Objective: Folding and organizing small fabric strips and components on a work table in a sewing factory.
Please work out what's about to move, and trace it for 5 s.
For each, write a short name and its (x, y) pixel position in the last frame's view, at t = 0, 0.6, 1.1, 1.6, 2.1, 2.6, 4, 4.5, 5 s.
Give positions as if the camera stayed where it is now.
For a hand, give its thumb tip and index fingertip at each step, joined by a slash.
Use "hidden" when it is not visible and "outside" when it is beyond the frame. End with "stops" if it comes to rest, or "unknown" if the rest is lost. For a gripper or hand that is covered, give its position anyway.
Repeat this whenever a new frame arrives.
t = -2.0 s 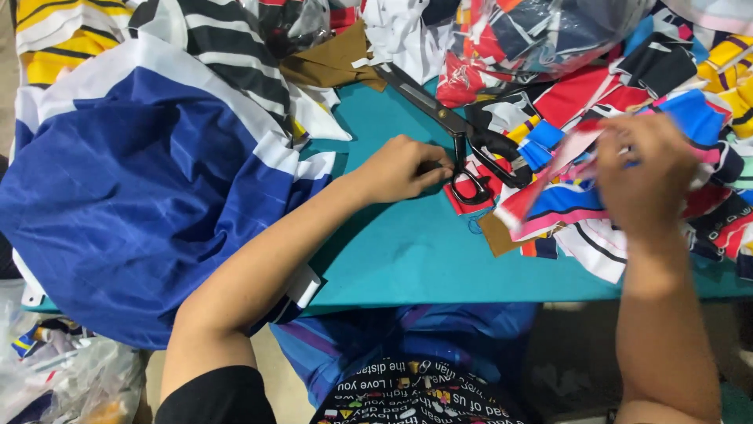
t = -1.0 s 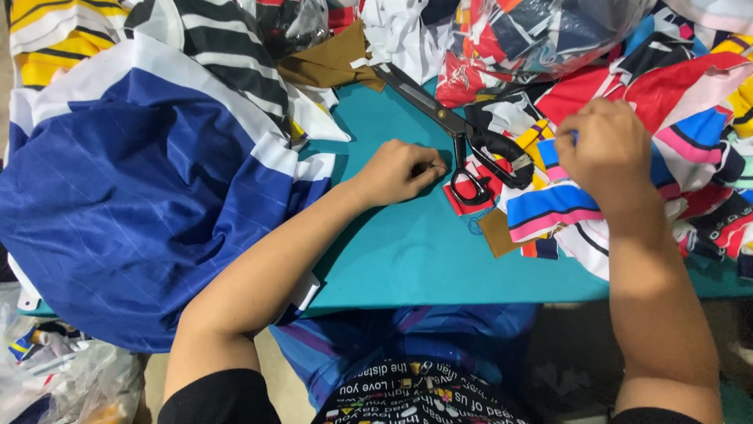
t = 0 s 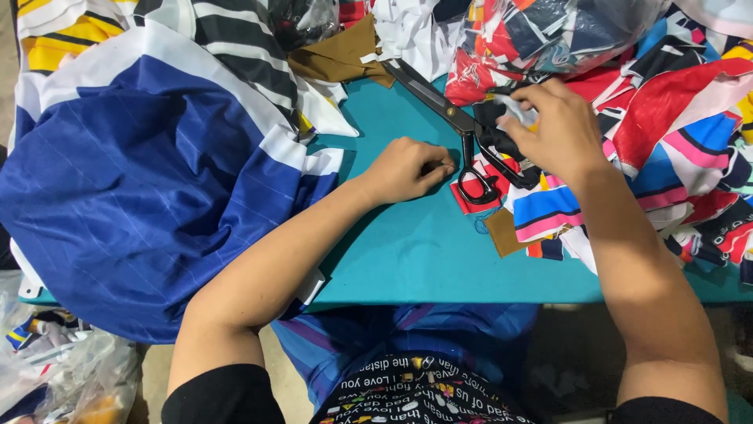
black and white fabric strip: (508, 114) (560, 116) (488, 145) (389, 112) (438, 152) (437, 162) (453, 139) (460, 143) (421, 164)
black tailor's scissors: (459, 118) (459, 118) (459, 118) (459, 118) (462, 118) (475, 104) (458, 100) stops
yellow scrap with black stripes: (544, 136) (544, 136) (545, 134) (545, 132) (556, 126) (566, 121) (572, 121) stops
left hand: (450, 166)/(444, 172) (448, 169)/(451, 172) (471, 186)/(469, 114) (379, 99)/(385, 89) (429, 136)/(434, 134) (428, 152)/(435, 152) (437, 157)/(415, 151) (448, 157)/(466, 99) (428, 142)/(438, 140)
right hand: (514, 121)/(515, 101) (606, 80)/(593, 84) (526, 133)/(502, 131) (515, 147)/(525, 111) (500, 172)/(526, 142) (545, 142)/(560, 104) (489, 110)/(477, 118) (510, 103)/(487, 98) (507, 151)/(489, 141)

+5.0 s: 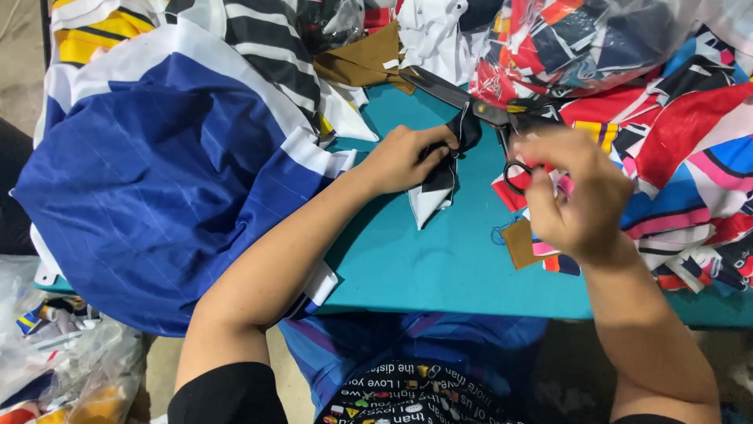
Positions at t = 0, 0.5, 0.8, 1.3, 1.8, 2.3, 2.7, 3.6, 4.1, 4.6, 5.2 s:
black and white fabric strip: (440, 171) (433, 163) (429, 148) (432, 160) (447, 133) (434, 122) (433, 106) (423, 146) (422, 142) (424, 132) (435, 140)
left hand: (447, 148)/(457, 147) (441, 122)/(455, 112) (435, 108)/(453, 100) (450, 119)/(458, 119) (474, 177)/(479, 153) (459, 136)/(458, 155) (470, 160)/(468, 129) (460, 208)/(443, 208) (447, 179)/(443, 181) (451, 153)/(434, 164) (429, 111)/(439, 98)
right hand: (531, 162)/(514, 151) (489, 129)/(495, 86) (496, 142)/(470, 121) (478, 154)/(463, 146) (401, 207)/(418, 171) (443, 199)/(436, 164) (421, 172)/(459, 78) (395, 240)/(395, 194) (428, 244)/(409, 194) (486, 226)/(486, 197) (478, 126)/(474, 92)

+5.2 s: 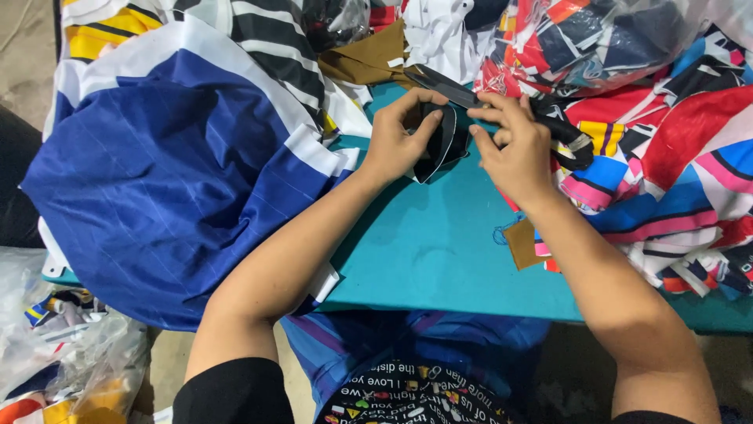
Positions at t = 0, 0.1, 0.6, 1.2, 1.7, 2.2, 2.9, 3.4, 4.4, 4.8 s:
black and white fabric strip: (440, 141) (438, 142) (439, 148) (456, 121) (461, 120) (516, 116) (451, 153) (456, 163) (456, 128) (447, 126)
left hand: (435, 113)/(445, 100) (437, 115)/(447, 103) (439, 120)/(449, 112) (447, 124)/(466, 92) (434, 114)/(447, 77) (475, 146)/(468, 142) (439, 105)/(427, 150) (457, 133)/(425, 151) (441, 133)/(438, 94) (423, 101)/(411, 75)
right hand: (484, 128)/(479, 95) (490, 138)/(473, 97) (495, 139)/(484, 95) (455, 145)/(458, 117) (480, 133)/(471, 128) (517, 90)/(493, 84) (459, 186)/(451, 142) (494, 266)/(476, 227) (452, 151)/(445, 127) (458, 150)/(453, 157)

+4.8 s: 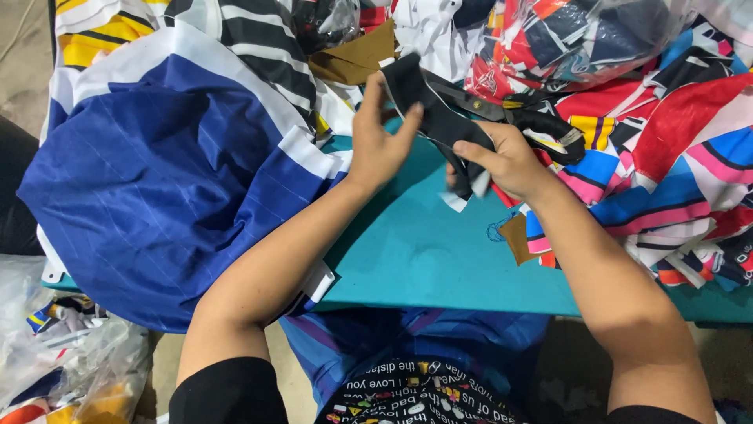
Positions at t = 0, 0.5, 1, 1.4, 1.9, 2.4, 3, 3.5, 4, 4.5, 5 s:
black and white fabric strip: (441, 124) (434, 121) (442, 141) (450, 150) (448, 171) (449, 175) (453, 177) (455, 176) (432, 160) (452, 169) (452, 164)
left hand: (417, 100)/(404, 74) (399, 88)/(377, 85) (410, 103)/(384, 61) (439, 149)/(451, 137) (438, 148)/(445, 139) (449, 162)/(434, 157) (449, 158)/(433, 156) (449, 156)/(445, 144) unknown
right hand: (453, 148)/(449, 155) (457, 146)/(463, 140) (462, 141)/(461, 135) (457, 150)/(453, 140) (458, 149)/(450, 149) (484, 171)/(491, 131) (461, 109)/(453, 103) (488, 134)/(502, 149) (492, 138)/(507, 145) (514, 153)/(494, 110) (455, 150)/(451, 126)

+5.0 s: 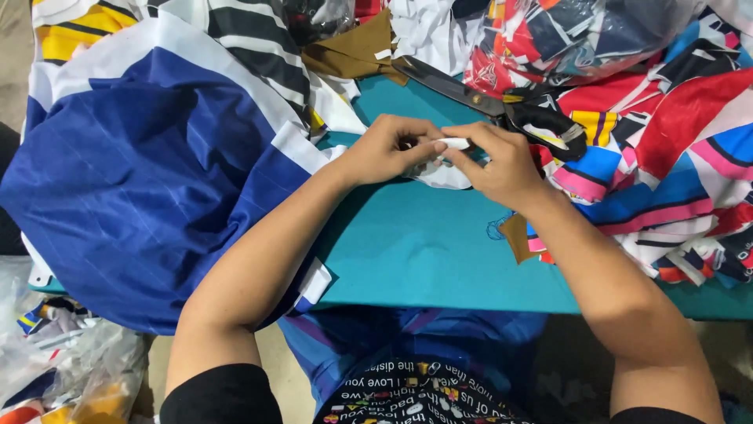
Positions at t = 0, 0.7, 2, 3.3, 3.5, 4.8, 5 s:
black and white fabric strip: (445, 163) (451, 142) (427, 123) (419, 159) (443, 170) (441, 137) (446, 148)
left hand: (444, 146)/(452, 147) (423, 131)/(427, 120) (404, 115)/(405, 106) (408, 133)/(408, 133) (430, 145)/(448, 120) (431, 123)/(445, 128) (443, 137)/(454, 139)
right hand: (449, 147)/(443, 122) (519, 114)/(500, 114) (416, 135)/(407, 87) (443, 164)/(441, 156) (443, 160)/(440, 156) (458, 138)/(455, 125) (458, 137)/(455, 125)

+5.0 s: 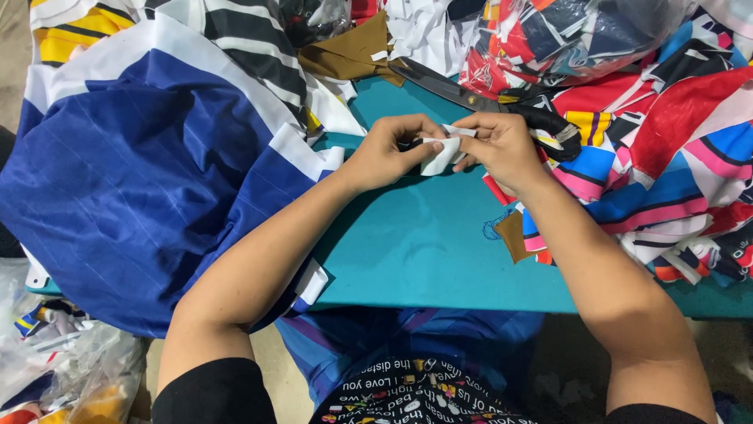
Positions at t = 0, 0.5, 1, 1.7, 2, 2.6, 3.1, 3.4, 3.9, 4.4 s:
black and white fabric strip: (440, 151) (438, 148) (443, 147) (423, 121) (446, 100) (470, 124) (476, 125) (476, 128) (481, 139) (459, 148)
left hand: (437, 140)/(448, 142) (437, 135)/(446, 134) (434, 134)/(440, 128) (387, 130)/(375, 133) (379, 111)/(353, 117) (387, 134)/(367, 137) (387, 143)/(372, 139) (392, 155)/(386, 129) (397, 157)/(395, 141) (400, 149)/(405, 135)
right hand: (453, 139)/(450, 128) (450, 133)/(444, 128) (448, 143)/(449, 133) (503, 96)/(504, 85) (543, 77)/(546, 67) (579, 108)/(587, 95) (589, 98)/(592, 92) (585, 105)/(590, 94) (586, 102)/(586, 101) (523, 119)/(528, 96)

